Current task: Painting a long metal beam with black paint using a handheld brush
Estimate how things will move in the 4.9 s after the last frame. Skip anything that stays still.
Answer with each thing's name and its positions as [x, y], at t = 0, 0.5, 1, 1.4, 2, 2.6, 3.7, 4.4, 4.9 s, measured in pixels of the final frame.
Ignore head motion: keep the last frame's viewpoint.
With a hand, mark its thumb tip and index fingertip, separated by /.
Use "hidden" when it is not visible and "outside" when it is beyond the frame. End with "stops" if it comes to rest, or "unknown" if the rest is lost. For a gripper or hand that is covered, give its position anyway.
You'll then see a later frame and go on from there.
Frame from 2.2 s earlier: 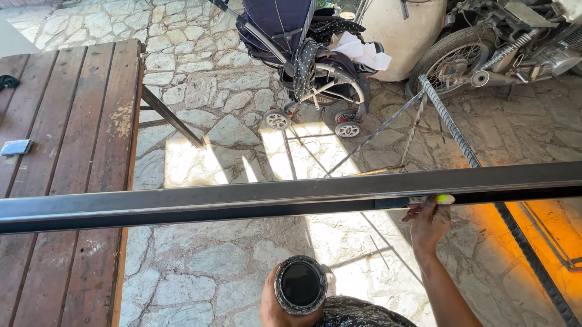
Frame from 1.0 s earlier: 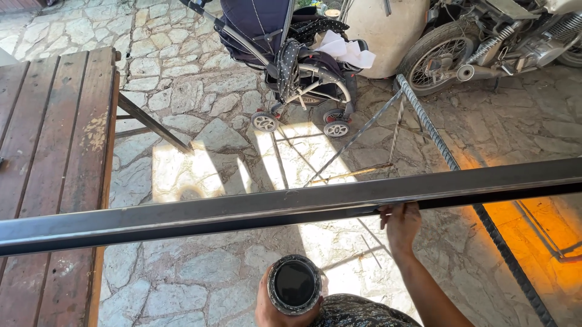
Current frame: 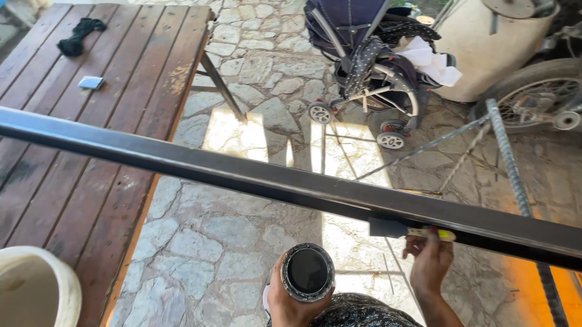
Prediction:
jar of black paint: [307, 272] [239, 280] [238, 266] [277, 262] [345, 264] [364, 277] [362, 300] [346, 279] [348, 275]
paintbrush with pale handle: [411, 231] [295, 194] [348, 209] [432, 229] [528, 273] [401, 272] [399, 313] [461, 247] [464, 237]
left hand: [331, 287]/[285, 252] [266, 290]/[221, 261] [262, 283]/[224, 244] [300, 280]/[267, 238] [361, 287]/[328, 237] [371, 303]/[342, 245] outside/[343, 266] [362, 306]/[329, 252] [368, 299]/[327, 249]
right hand: [431, 229]/[422, 231] [310, 191]/[302, 190] [360, 208]/[347, 224] [450, 227]/[440, 241] [565, 276]/[544, 285] [418, 268]/[408, 264] [424, 314]/[412, 309] [488, 251]/[468, 259] [482, 235]/[466, 243]

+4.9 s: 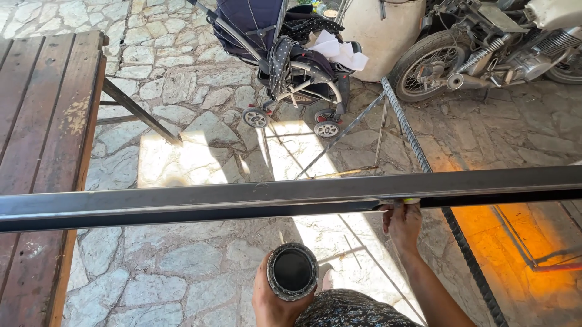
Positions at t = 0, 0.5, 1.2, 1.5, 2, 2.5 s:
jar of black paint: [292, 272] [301, 274] [305, 279] [305, 284] [302, 286] [299, 284]
paintbrush with pale handle: [386, 203] [393, 203] [368, 203] [382, 203] [397, 201] [419, 205]
left hand: [315, 289]/[268, 253] [326, 290]/[277, 256] [330, 295]/[282, 260] [332, 297]/[287, 263] stops
right hand: [398, 198]/[388, 208] [404, 197]/[399, 208] [385, 198]/[377, 204] [397, 198]/[391, 200] [410, 196]/[400, 201] [437, 204]/[428, 199]

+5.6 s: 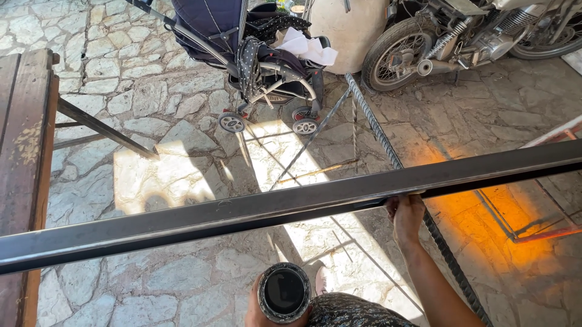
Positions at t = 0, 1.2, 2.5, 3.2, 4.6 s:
jar of black paint: [285, 292] [274, 306] [283, 303] [338, 272] [317, 275]
paintbrush with pale handle: [387, 200] [396, 197] [446, 221] [365, 256] [413, 195]
left hand: [314, 297]/[274, 271] [305, 318]/[263, 282] [306, 322]/[264, 275] [351, 297]/[312, 243] [334, 297]/[296, 250]
right hand: [401, 192]/[394, 198] [408, 191]/[400, 203] [462, 216]/[456, 227] [375, 254]/[363, 249] [423, 189]/[417, 197]

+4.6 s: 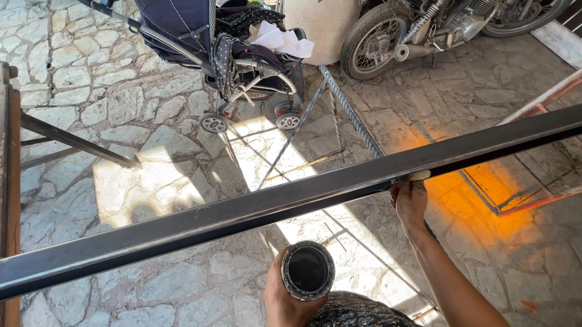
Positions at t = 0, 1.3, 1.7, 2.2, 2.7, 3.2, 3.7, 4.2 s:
jar of black paint: [307, 271] [314, 267] [324, 263] [359, 242] [374, 239] [352, 261] [354, 273] [339, 263]
paintbrush with pale handle: [397, 182] [415, 177] [414, 176] [439, 213] [401, 223] [392, 238] [393, 265] [430, 186]
left hand: [326, 291]/[285, 249] [335, 286]/[293, 244] [345, 282]/[304, 239] [374, 263]/[337, 218] [385, 266]/[350, 215] [362, 285]/[329, 236] [362, 300]/[331, 247] [358, 282]/[316, 242]
right hand: [406, 175]/[400, 183] [423, 173]/[419, 175] [423, 172]/[416, 173] [461, 207]/[448, 205] [410, 219]/[398, 217] [408, 226]/[398, 228] [412, 258]/[399, 256] [442, 179]/[431, 197]

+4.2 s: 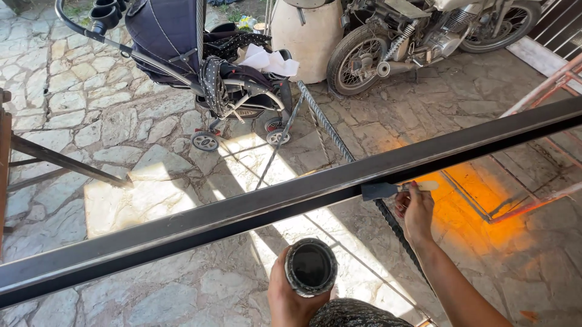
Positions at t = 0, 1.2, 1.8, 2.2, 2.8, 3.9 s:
jar of black paint: [311, 267] [315, 275] [321, 271] [317, 271] [318, 266] [329, 263]
paintbrush with pale handle: [399, 189] [384, 182] [416, 172] [419, 172] [406, 176] [426, 171]
left hand: [330, 285]/[289, 247] [343, 285]/[288, 260] [348, 278]/[301, 251] [344, 281]/[290, 255] [345, 277]/[293, 250] [357, 276]/[308, 246]
right hand: [410, 182]/[401, 199] [395, 173]/[388, 180] [421, 164]/[414, 170] [424, 165]/[420, 168] [415, 167]/[409, 171] [433, 163]/[428, 173]

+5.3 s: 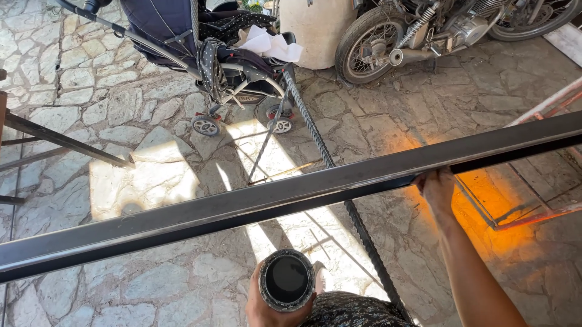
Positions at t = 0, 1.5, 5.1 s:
jar of black paint: [286, 280] [294, 279] [272, 297]
paintbrush with pale handle: [415, 179] [428, 175] outside
left hand: [315, 294]/[265, 261] [325, 281]/[286, 255] outside/[283, 279]
right hand: [430, 171]/[422, 175] [442, 174]/[436, 173] outside

